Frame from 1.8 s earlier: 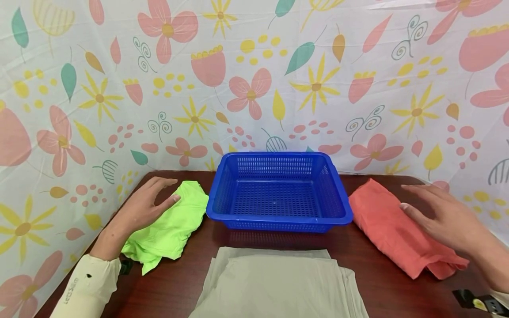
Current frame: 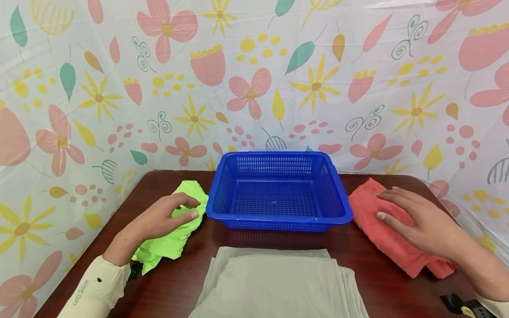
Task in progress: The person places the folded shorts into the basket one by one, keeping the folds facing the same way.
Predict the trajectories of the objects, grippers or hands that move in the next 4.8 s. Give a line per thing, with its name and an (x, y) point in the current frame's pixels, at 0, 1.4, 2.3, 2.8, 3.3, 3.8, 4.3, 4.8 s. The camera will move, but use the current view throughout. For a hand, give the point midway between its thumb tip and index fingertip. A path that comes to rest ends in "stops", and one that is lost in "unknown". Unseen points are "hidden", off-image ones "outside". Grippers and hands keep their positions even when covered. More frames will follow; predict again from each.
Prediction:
left hand: (206, 210) (224, 226) (231, 237) (235, 241) (238, 246) (243, 254) (247, 259) (249, 263)
right hand: (386, 209) (361, 223) (350, 231) (346, 238) (340, 244) (336, 250) (331, 252) (325, 260)

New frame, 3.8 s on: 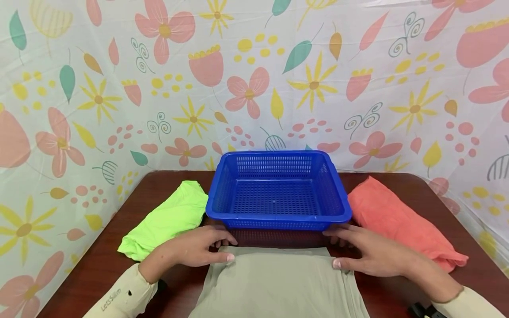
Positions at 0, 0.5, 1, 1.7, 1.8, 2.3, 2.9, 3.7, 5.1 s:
left hand: (243, 253) (247, 258) (249, 262) (246, 270) (246, 270) (245, 272) (247, 276) (246, 280) (255, 282)
right hand: (336, 248) (331, 250) (325, 258) (324, 267) (324, 267) (325, 269) (323, 269) (324, 275) (329, 269)

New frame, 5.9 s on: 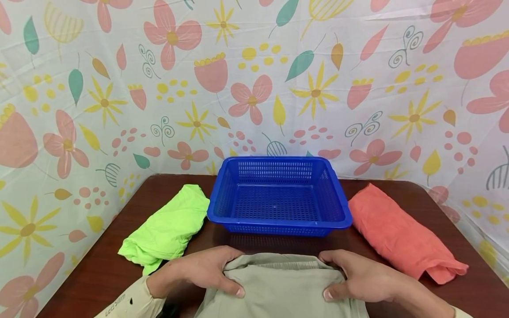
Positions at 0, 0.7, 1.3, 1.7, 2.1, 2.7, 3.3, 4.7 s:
folded khaki shorts: (282, 292) (284, 290) (285, 288) (286, 285) (287, 282) (286, 274) (287, 257) (286, 219)
left hand: (258, 285) (260, 283) (259, 280) (260, 275) (265, 262) (263, 252) (261, 240) (256, 207)
right hand: (330, 274) (332, 270) (331, 269) (334, 273) (334, 269) (333, 256) (337, 242) (335, 205)

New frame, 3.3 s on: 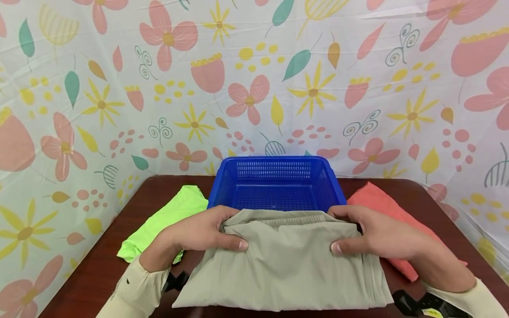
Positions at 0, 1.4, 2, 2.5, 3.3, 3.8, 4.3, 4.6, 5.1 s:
folded khaki shorts: (285, 257) (284, 219) (283, 206) (281, 197) (279, 187) (277, 186) (276, 189) (276, 191) (276, 194)
left hand: (260, 241) (254, 207) (253, 193) (250, 184) (248, 170) (247, 170) (248, 173) (247, 175) (248, 178)
right hand: (335, 241) (333, 204) (330, 192) (328, 185) (324, 176) (320, 176) (318, 178) (317, 179) (315, 183)

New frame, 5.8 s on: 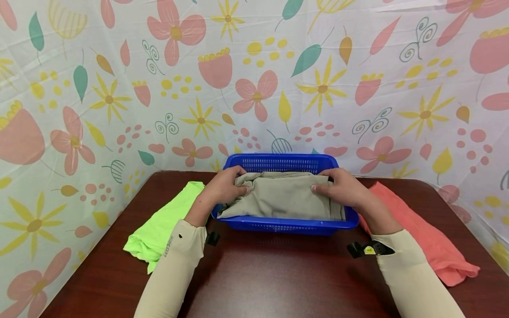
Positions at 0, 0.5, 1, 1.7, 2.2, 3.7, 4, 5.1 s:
right hand: (320, 186) (319, 189) (319, 191) (319, 192) (320, 194) stops

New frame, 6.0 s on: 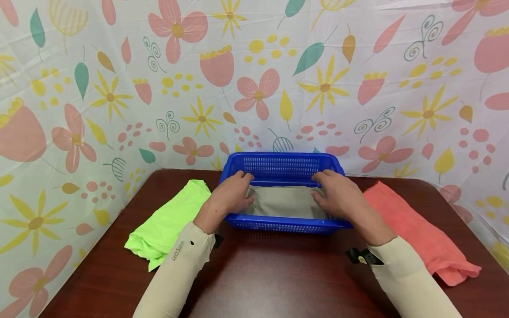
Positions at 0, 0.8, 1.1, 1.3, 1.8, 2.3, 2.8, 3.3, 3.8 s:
left hand: (262, 187) (261, 187) (258, 189) (258, 190) (251, 198) (246, 203) (243, 210) (245, 215) (251, 218)
right hand: (320, 186) (326, 185) (327, 187) (329, 189) (335, 190) (345, 187) (357, 185) (376, 194) (385, 200)

